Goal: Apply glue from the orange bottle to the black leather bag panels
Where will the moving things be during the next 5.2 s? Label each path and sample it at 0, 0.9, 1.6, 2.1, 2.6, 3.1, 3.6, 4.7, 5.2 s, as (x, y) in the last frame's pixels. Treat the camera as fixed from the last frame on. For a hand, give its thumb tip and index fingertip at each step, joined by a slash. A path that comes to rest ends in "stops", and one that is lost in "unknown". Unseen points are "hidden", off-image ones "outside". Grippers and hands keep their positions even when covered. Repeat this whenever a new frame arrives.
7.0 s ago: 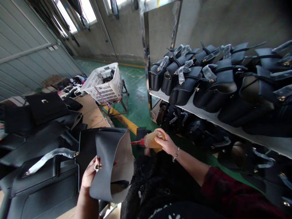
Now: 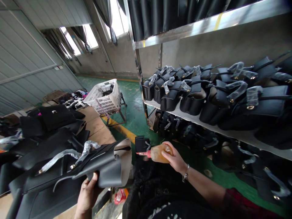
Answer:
orange glue bottle with red nozzle: (159, 153) (152, 152) (151, 151) (151, 148) (154, 165) (154, 158) (159, 167) (146, 158) (164, 150)
left hand: (99, 172)/(98, 172) (97, 173)/(97, 176) (98, 173)/(98, 180) (97, 173)/(97, 177) (97, 174)/(97, 176) (98, 173)/(98, 177) (97, 176)/(102, 178) unknown
right hand: (161, 151)/(162, 146) (153, 151)/(152, 146) (152, 149)/(152, 144) (153, 146)/(153, 142) (155, 161)/(153, 156) (155, 155)/(155, 150) (158, 159)/(154, 160) (150, 149)/(141, 145) (167, 144)/(162, 143)

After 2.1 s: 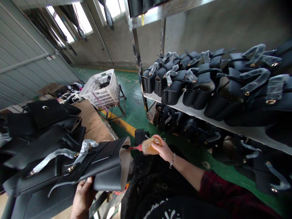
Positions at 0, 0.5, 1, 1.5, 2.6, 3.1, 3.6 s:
orange glue bottle with red nozzle: (150, 146) (152, 164) (153, 156) (158, 168) (143, 162) (164, 150) (158, 152)
right hand: (152, 144)/(152, 139) (154, 160)/(153, 154) (154, 154)/(154, 148) (158, 159)/(152, 159) (148, 152)/(139, 146) (167, 144)/(162, 142) (158, 151)/(161, 144)

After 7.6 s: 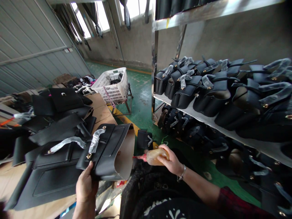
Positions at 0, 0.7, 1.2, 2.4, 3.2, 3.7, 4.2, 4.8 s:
orange glue bottle with red nozzle: (156, 157) (155, 168) (155, 167) hidden (168, 163) (170, 158) (164, 148) (158, 146)
black leather bag panel: (110, 152) (110, 151) (110, 151) (116, 150) (118, 149) (110, 142) (103, 145) (108, 153)
left hand: (92, 162)/(93, 160) (92, 161)/(93, 160) (93, 162)/(93, 160) (99, 152)/(105, 135) (106, 124)/(103, 128) (85, 148)/(83, 156) (61, 153)/(77, 150) (69, 151)/(86, 147)
right hand: (157, 157)/(157, 151) (157, 167)/(156, 160) (156, 165)/(156, 159) unknown

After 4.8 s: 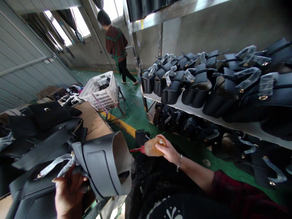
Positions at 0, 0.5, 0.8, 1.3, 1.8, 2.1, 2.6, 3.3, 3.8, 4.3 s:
orange glue bottle with red nozzle: (154, 147) (149, 145) (149, 147) (153, 154) (151, 149) (153, 158) (152, 151) (156, 162) (155, 160) (156, 163)
black leather bag panel: (103, 165) (106, 161) (106, 160) (107, 159) (108, 160) stops
left hand: (57, 174)/(78, 164) (65, 170)/(81, 160) (67, 169)/(82, 158) (69, 166)/(84, 157) (70, 166)/(85, 156) (67, 163)/(85, 155) (67, 162)/(85, 156) (70, 166)/(86, 156) (71, 165)/(87, 155) (72, 164)/(88, 154)
right hand: (155, 145)/(156, 139) (149, 144)/(150, 139) (148, 146)/(149, 141) (152, 152)/(153, 147) (150, 147)/(151, 142) (154, 154)/(153, 150) (153, 148)/(153, 143) (158, 157)/(157, 153) (157, 157)/(157, 153) (158, 160)/(157, 155)

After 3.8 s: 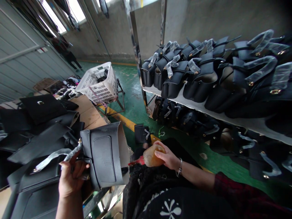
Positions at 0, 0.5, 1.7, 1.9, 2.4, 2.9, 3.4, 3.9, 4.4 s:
orange glue bottle with red nozzle: (152, 156) (153, 159) (155, 161) (155, 162) (154, 158) (154, 156) (162, 148) (162, 149) (169, 147)
black leather bag panel: (104, 155) (105, 155) (105, 152) (105, 152) (105, 153) (104, 151) (90, 133) (87, 163) hidden
left hand: (63, 162)/(82, 150) (65, 161)/(83, 149) (67, 159)/(84, 148) (66, 159)/(84, 148) (66, 158)/(84, 148) (62, 159)/(81, 147) (77, 158)/(74, 162) (62, 187)/(77, 178) unknown
right hand: (154, 153)/(154, 148) (155, 156)/(154, 150) (156, 162)/(155, 155) (155, 162)/(155, 155) (155, 157)/(154, 150) (156, 152)/(155, 147) (165, 144)/(164, 140) (166, 144)/(164, 141) (172, 141)/(167, 140)

